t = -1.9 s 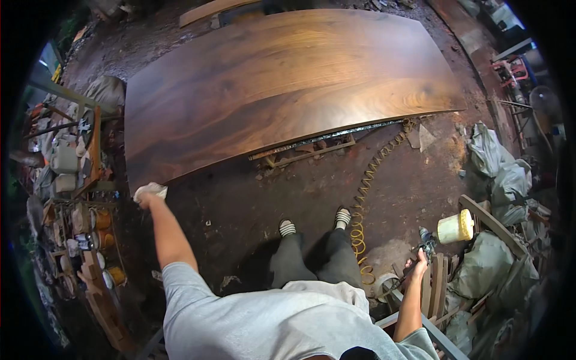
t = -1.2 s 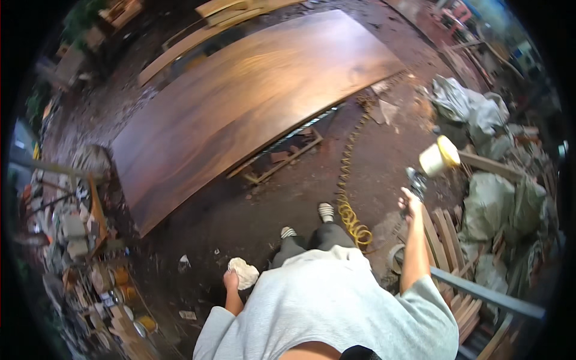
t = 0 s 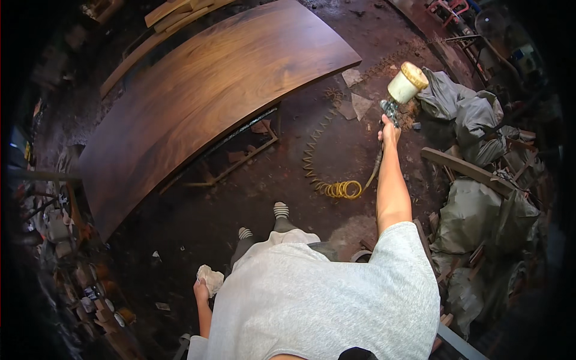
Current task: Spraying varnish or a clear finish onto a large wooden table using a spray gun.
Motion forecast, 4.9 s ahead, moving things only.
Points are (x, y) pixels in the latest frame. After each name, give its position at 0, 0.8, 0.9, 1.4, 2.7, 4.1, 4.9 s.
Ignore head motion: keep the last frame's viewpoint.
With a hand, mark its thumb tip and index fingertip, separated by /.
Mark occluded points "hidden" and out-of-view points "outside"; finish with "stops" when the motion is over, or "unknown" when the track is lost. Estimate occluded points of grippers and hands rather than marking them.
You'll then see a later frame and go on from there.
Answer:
spray gun with cream paint cup: (400, 95) (389, 89) (387, 93) (370, 104) (301, 147) (200, 219) (165, 242)
crumpled white rag: (211, 279) (214, 279) (214, 278) (213, 277) (189, 284) (142, 264) (138, 298)
yellow coiled air hose: (331, 188) (327, 189) (326, 192) (311, 203) (266, 236) (191, 265) (177, 290)
left hand: (202, 277)/(202, 276) (208, 278)/(209, 276) (207, 277)/(207, 274) (207, 276)/(208, 274) (184, 283)/(186, 281) (136, 261)/(138, 259) (134, 296)/(136, 294)
right hand: (383, 116)/(382, 120) (373, 113)/(373, 119) (369, 117)/(371, 123) (353, 132)/(354, 138) (287, 180)/(291, 189) (194, 246)/(195, 243) (168, 265)/(168, 264)

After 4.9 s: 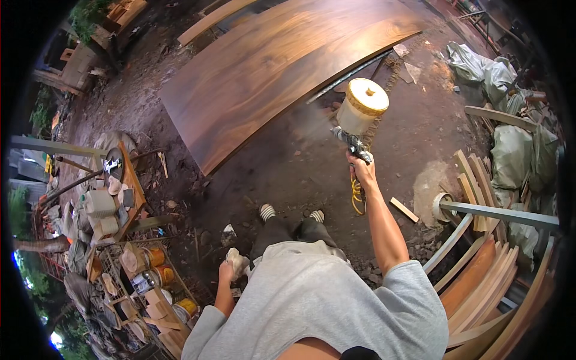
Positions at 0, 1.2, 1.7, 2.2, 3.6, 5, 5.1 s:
spray gun with cream paint cup: (357, 121) (277, 180) (247, 199) (236, 212) (261, 252) (446, 142) (460, 128)
crumpled white rag: (237, 263) (201, 260) (193, 262) (196, 260) hidden (262, 248) (266, 225)
yellow coiled air hose: (357, 191) (291, 197) (264, 213) (258, 223) (288, 217) (373, 173) (380, 164)
left hand: (231, 260)/(231, 259) (194, 258)/(197, 256) (188, 259)/(191, 258) (191, 258)/(194, 256) (262, 265)/(263, 264) (255, 239)/(255, 241) (257, 223)/(257, 224)
right hand: (350, 157)/(349, 155) (269, 212)/(274, 214) (244, 230)/(248, 231) (234, 242)/(239, 245) (269, 261)/(271, 251) (423, 168)/(422, 169) (437, 145)/(434, 149)

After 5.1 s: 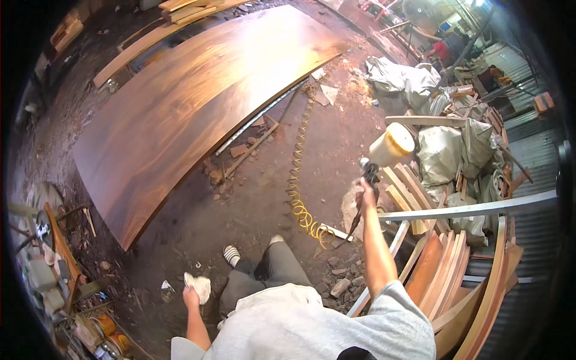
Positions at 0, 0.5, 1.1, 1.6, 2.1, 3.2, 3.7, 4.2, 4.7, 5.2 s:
spray gun with cream paint cup: (383, 155) (390, 88) (386, 55) (378, 53) (375, 61) (350, 90) (321, 113) (270, 154) (178, 226) (182, 241)
crumpled white rag: (199, 287) (244, 283) (264, 285) (267, 283) (261, 279) (245, 290) (238, 297) (233, 305) (236, 319) (231, 310)
yellow coiled air hose: (300, 209) (333, 153) (340, 127) (339, 131) (338, 136) (321, 167) (300, 191) (282, 223) (245, 227) (260, 204)
left hand: (189, 286)/(190, 286) (235, 283)/(232, 285) (255, 286)/(255, 288) (259, 283)/(257, 283) (254, 280)/(252, 281) (237, 293)/(237, 291) (230, 301)/(230, 299) (228, 309)/(227, 307) (231, 322)/(229, 319) (224, 309)/(226, 307)
right hand: (360, 177)/(357, 182) (380, 102)/(379, 107) (377, 68)/(377, 73) (371, 70)/(372, 75) (368, 80)/(369, 86) (344, 122)/(343, 122) (318, 153)/(316, 151) (274, 198)/(278, 199) (207, 260)/(210, 256) (224, 260)/(227, 257)

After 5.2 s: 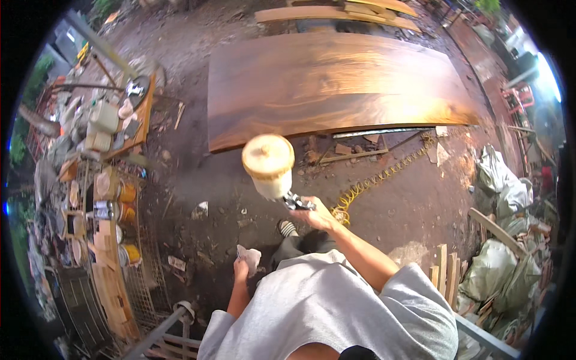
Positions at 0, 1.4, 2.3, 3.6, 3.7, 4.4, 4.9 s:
spray gun with cream paint cup: (274, 175) (471, 225) (508, 152) (485, 54) (483, 45) (465, 29) (451, 19)
crumpled white rag: (249, 259) (458, 210) hidden (475, 64) (468, 63) (472, 91) (487, 114)
yellow coiled air hose: (353, 193) (457, 179) (503, 133) (495, 83) (494, 78) (482, 59) (471, 49)
left hand: (244, 254)/(246, 254) (460, 209)/(459, 213) (490, 145)/(490, 151) (475, 62)/(472, 66) (468, 62)/(466, 66) (475, 93)/(471, 92) (484, 111)/(483, 115)
right hand: (293, 213)/(297, 212) (459, 236)/(458, 233) (509, 162)/(510, 159) (489, 68)/(488, 68) (486, 59)/(485, 60) (470, 40)/(470, 41) (458, 31)/(458, 32)

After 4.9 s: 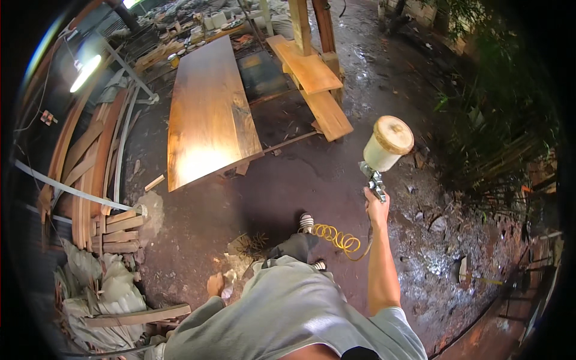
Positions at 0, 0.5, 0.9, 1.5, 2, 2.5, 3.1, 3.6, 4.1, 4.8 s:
spray gun with cream paint cup: (383, 155) (314, 64) (287, 30) (271, 36) (260, 39) (262, 43) (264, 48) (264, 54) (268, 61) (276, 75)
crumpled white rag: (228, 286) (269, 218) (306, 193) hidden hidden hidden hidden hidden hidden (296, 199)
yellow coiled air hose: (337, 238) (319, 199) (319, 180) (293, 136) (295, 133) (298, 138) (300, 154) (297, 164) (297, 170) (295, 181)
left hand: (224, 271)/(225, 274) (264, 211)/(263, 213) (306, 186)/(308, 184) (301, 156)/(300, 160) (303, 152)/(302, 156) (305, 157)/(304, 160) (305, 168)/(303, 171) (302, 175)/(300, 179) (299, 182)/(298, 185) (291, 194)/(290, 195)
right hand: (369, 188)/(370, 193) (309, 96)/(308, 101) (281, 49)/(277, 54) (269, 49)/(272, 55) (264, 52)/(269, 56) (264, 57)/(268, 60) (267, 63)/(271, 67) (269, 69)/(273, 75) (273, 78)/(277, 84) (284, 94)/(287, 100)

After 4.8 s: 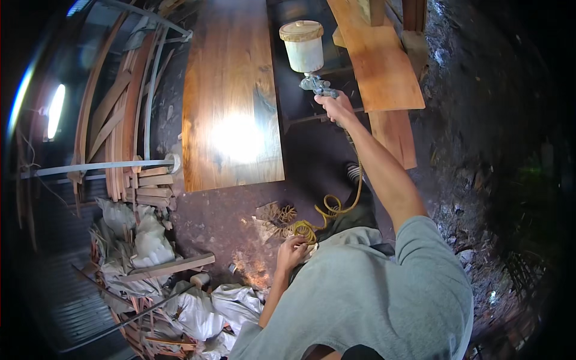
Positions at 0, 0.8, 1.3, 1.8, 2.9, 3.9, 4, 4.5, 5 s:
spray gun with cream paint cup: (306, 59) (317, 93) (320, 123) (320, 145) (182, 241) (138, 147) (145, 139) (152, 107) (160, 45)
crumpled white rag: (309, 249) (303, 260) (305, 272) (314, 289) (231, 300) (144, 188) (148, 178) (147, 136) (152, 85)
yellow coiled air hose: (315, 223) (312, 236) (314, 248) (317, 262) (231, 278) (148, 180) (151, 169) (153, 131) (159, 80)
left hand: (305, 245)/(304, 241) (300, 254)/(300, 250) (302, 266)/(302, 261) (310, 282)/(309, 278) (224, 296)/(224, 293) (141, 183)/(142, 182) (146, 173)/(147, 172) (147, 131)/(148, 130) (153, 81)/(154, 81)
right hand: (317, 97)/(322, 104) (330, 135)/(336, 141) (336, 166)/(341, 170) (340, 188)/(344, 189) (208, 261)/(212, 260) (139, 168)/(141, 168) (144, 161)/(145, 161) (149, 123)/(152, 125) (155, 59)/(156, 60)

